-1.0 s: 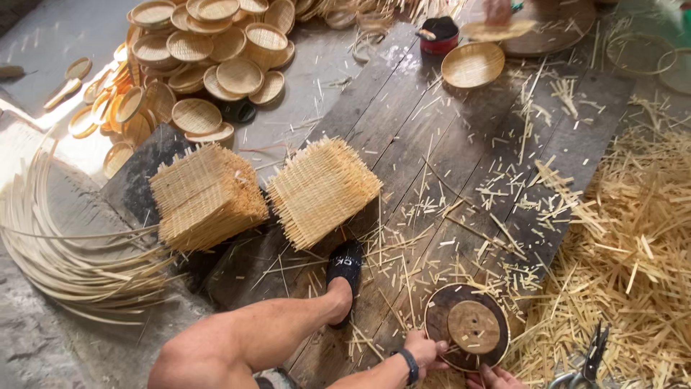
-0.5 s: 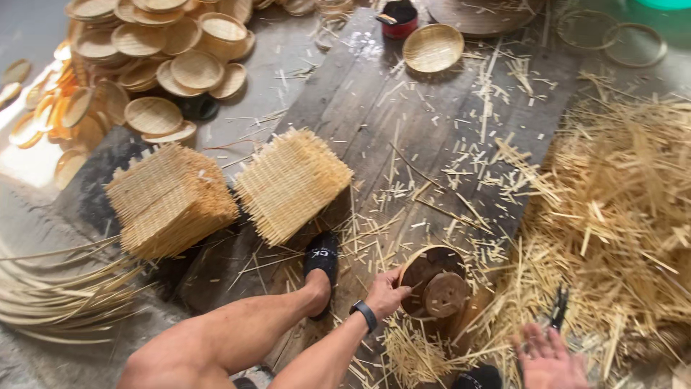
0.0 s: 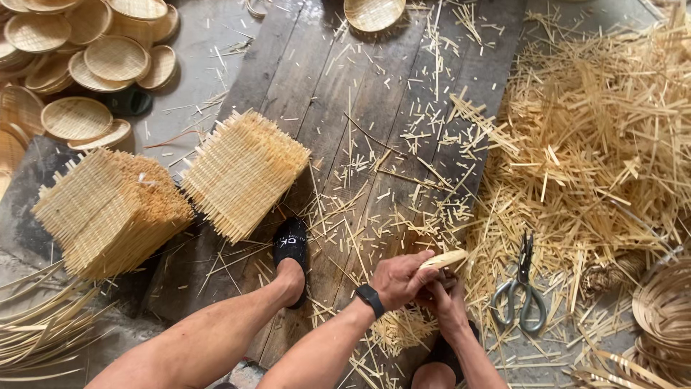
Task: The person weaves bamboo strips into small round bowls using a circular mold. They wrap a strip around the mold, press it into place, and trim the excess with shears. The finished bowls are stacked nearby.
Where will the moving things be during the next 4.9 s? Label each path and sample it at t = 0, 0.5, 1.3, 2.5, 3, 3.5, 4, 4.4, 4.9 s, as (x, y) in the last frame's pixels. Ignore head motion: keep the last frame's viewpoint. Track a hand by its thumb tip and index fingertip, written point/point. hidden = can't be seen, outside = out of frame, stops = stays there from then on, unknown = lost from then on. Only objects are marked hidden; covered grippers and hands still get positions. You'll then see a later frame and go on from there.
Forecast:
dark round wooden mold: (436, 285) (468, 302) (414, 267) (406, 274) hidden hidden hidden hidden hidden
small round woven bamboo bowl: (442, 261) (367, 245) (417, 57) stops
square woven bamboo mat: (241, 175) (241, 175) (241, 175) (329, 189) (406, 273) (397, 275) (365, 264) (398, 281) (398, 281)
curved bamboo rim strip: hidden hidden hidden hidden hidden hidden outside outside (444, 372)
left hand: (434, 271)/(434, 252) (337, 258)/(342, 263) (391, 249)/(382, 240) (314, 230)/(327, 219) (371, 262)/(351, 236) (361, 271)/(352, 268) (327, 255)/(315, 239) (389, 242)/(392, 236) (415, 291)/(415, 295)
right hand: (430, 276)/(428, 269) (489, 315)/(470, 297) (455, 285)/(435, 278) (464, 303)/(445, 299) (438, 293)/(442, 287) (436, 295)/(441, 287) outside outside (454, 316)/(467, 306)

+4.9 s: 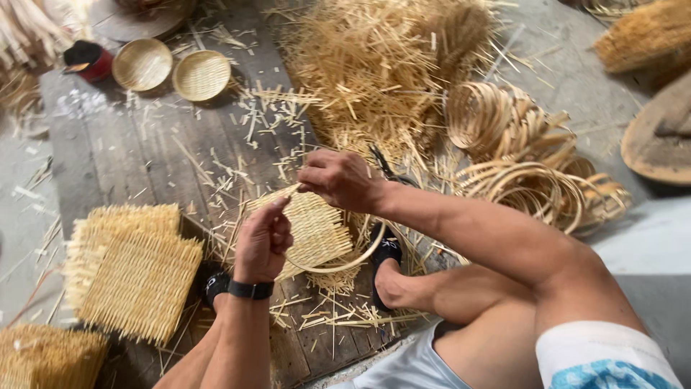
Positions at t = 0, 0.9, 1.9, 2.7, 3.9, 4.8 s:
square woven bamboo mat: (302, 229) (302, 229) (305, 224) (305, 223) (313, 212) (302, 214)
curved bamboo rim strip: (329, 232) (282, 201) (304, 227) (304, 226) (309, 214) (300, 211)
left hand: (278, 202)/(282, 206) (212, 187)/(225, 189) (272, 237)/(268, 235) (271, 232)/(264, 232) (293, 189)/(296, 190) (308, 199)/(293, 186)
right hand: (300, 190)/(302, 179) (318, 141)/(309, 162) (330, 211)/(331, 206) (328, 208)/(331, 203) (314, 256)/(292, 226) (374, 160)/(379, 155)

